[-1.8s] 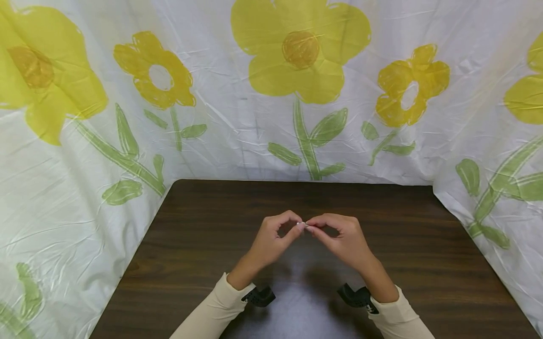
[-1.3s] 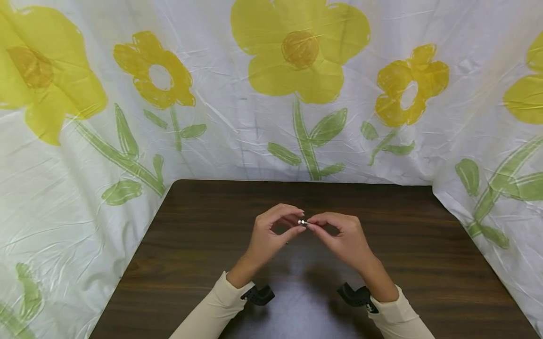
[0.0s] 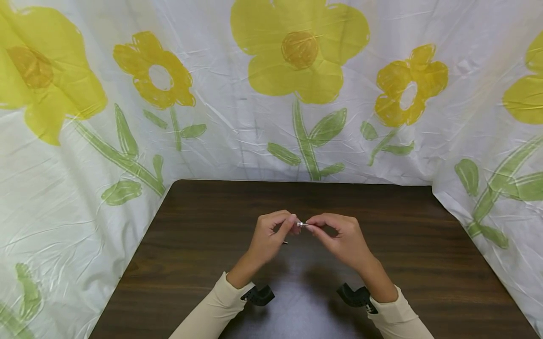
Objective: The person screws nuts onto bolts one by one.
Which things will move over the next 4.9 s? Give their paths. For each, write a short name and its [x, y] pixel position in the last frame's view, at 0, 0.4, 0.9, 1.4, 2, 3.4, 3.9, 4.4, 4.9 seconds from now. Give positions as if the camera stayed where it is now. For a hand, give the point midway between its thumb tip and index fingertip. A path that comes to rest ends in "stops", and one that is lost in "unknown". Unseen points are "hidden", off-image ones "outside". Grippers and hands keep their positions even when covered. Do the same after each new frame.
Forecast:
silver hex nut: [301, 223] [301, 224] [300, 223] [300, 223] [301, 224] [301, 223] [302, 222] [303, 222] [303, 234]
left hand: [295, 223] [300, 227] [300, 225] [295, 226] [299, 226] [299, 225] [298, 224] [298, 224] [300, 234]

